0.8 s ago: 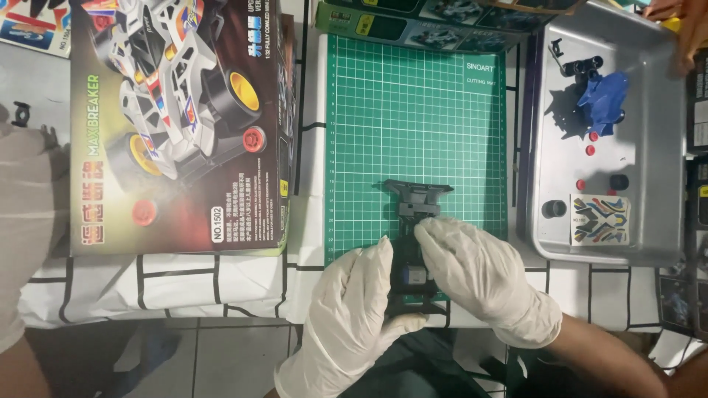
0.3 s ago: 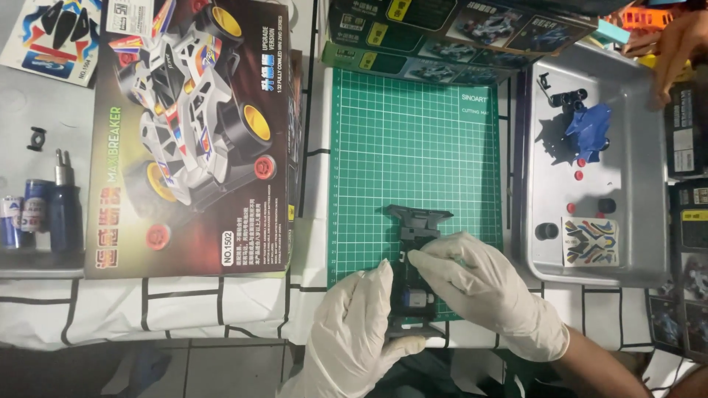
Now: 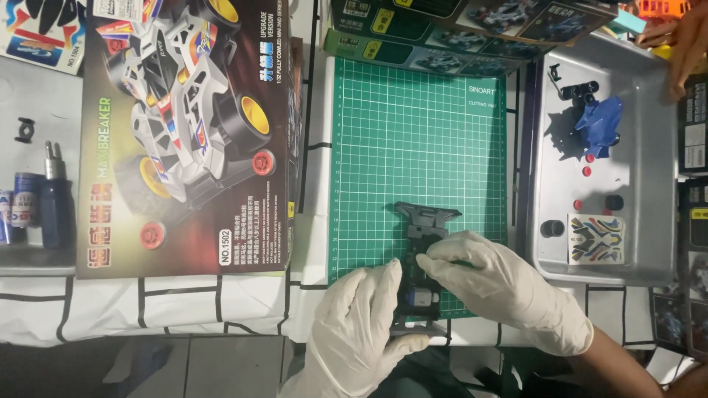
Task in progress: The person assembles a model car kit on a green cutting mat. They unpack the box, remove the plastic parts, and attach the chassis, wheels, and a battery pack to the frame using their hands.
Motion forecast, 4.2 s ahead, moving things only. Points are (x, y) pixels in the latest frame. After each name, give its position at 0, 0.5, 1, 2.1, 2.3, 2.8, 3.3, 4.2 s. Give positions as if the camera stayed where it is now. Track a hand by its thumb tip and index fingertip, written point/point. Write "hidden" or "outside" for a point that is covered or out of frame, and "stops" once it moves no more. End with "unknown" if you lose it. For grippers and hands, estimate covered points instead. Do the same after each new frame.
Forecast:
left hand: (436, 341)/(393, 264) (432, 339)/(396, 260) (430, 336)/(402, 253) (429, 335)/(400, 250) (435, 340)/(398, 249) (429, 348)/(403, 260) (424, 341)/(410, 250) (411, 324)/(392, 244)
right hand: (441, 268)/(415, 256) (446, 287)/(425, 262) (487, 296)/(459, 279) (528, 297)/(501, 259) (534, 294)/(495, 268) (483, 284)/(430, 253) (592, 327)/(577, 265) (646, 209)/(646, 177)

